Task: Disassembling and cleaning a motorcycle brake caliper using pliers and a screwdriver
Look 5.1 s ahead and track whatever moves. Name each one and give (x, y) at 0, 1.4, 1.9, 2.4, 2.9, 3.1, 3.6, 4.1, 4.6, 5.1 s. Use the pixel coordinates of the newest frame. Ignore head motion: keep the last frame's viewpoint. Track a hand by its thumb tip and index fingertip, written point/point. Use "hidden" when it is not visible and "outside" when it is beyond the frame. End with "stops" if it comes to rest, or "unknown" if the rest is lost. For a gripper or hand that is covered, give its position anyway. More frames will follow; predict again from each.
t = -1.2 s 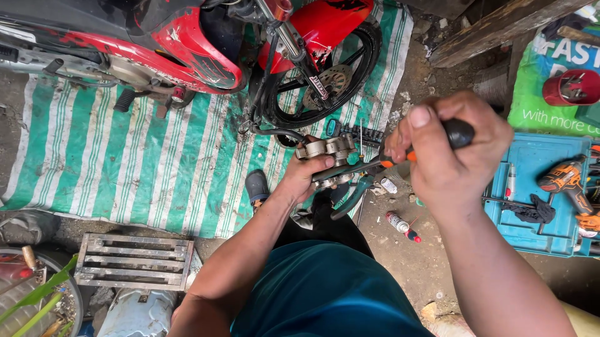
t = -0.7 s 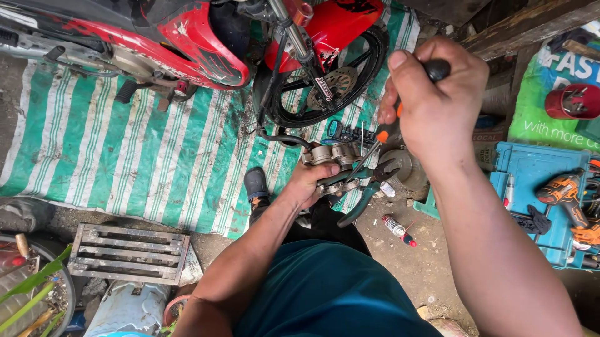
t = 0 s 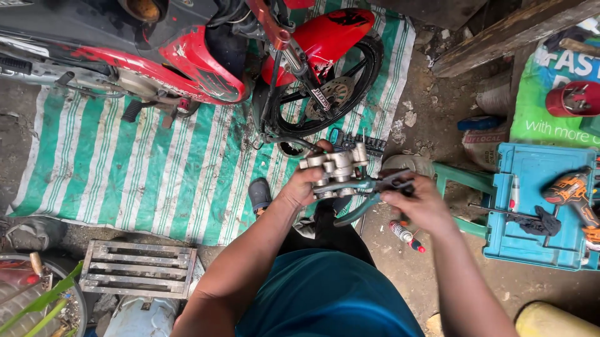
silver brake caliper: (337, 170) (377, 177) (380, 174) (371, 170) (349, 165) (371, 167) (411, 149) (354, 150) (325, 174) (373, 152)
green-handled pliers: (367, 192) (401, 205) (414, 206) (403, 203) (455, 208) (445, 226) (443, 244) (516, 237) (511, 209) (512, 185)
orange and black screwdriver: (394, 190) (393, 222) (416, 228) (406, 225) (459, 242) (446, 266) (436, 280) (481, 253) (475, 214) (434, 224)
left hand: (321, 177)/(328, 148) (372, 174)/(368, 156) (386, 174)/(373, 151) (383, 170)/(367, 147) (327, 149)/(333, 146) (349, 155)/(355, 147) (388, 133)/(397, 126) (341, 131)/(358, 135) (314, 154)/(322, 160) (363, 139)/(364, 141)
right hand: (384, 195)/(386, 188) (412, 210)/(427, 198) (426, 203)/(421, 187) (415, 200)/(416, 195) (472, 208)/(472, 203) (446, 226)/(449, 226) (436, 244)/(440, 245) (519, 250)/(517, 247) (510, 228)/(506, 220) (432, 195)/(429, 194)

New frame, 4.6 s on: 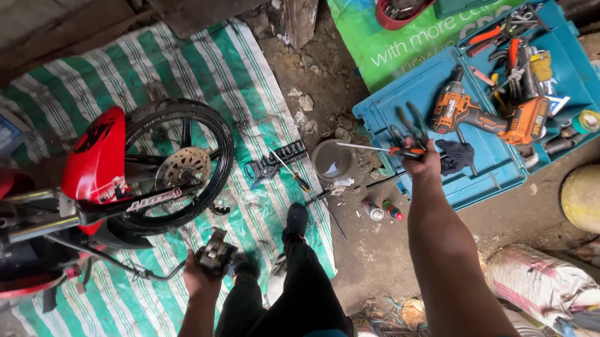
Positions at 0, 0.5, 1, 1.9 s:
silver brake caliper: (216, 253) (215, 225) (137, 274) (135, 303)
green-handled pliers: (413, 128) (383, 119) stops
orange and black screwdriver: (394, 151) (347, 210) (184, 269) hidden
left hand: (187, 251)/(203, 245) (190, 229)/(201, 221) (101, 301)/(111, 282) (92, 314)/(125, 291)
right hand: (434, 139)/(424, 136) (324, 186)/(327, 181) (164, 282)/(149, 261) (242, 310)/(247, 317)

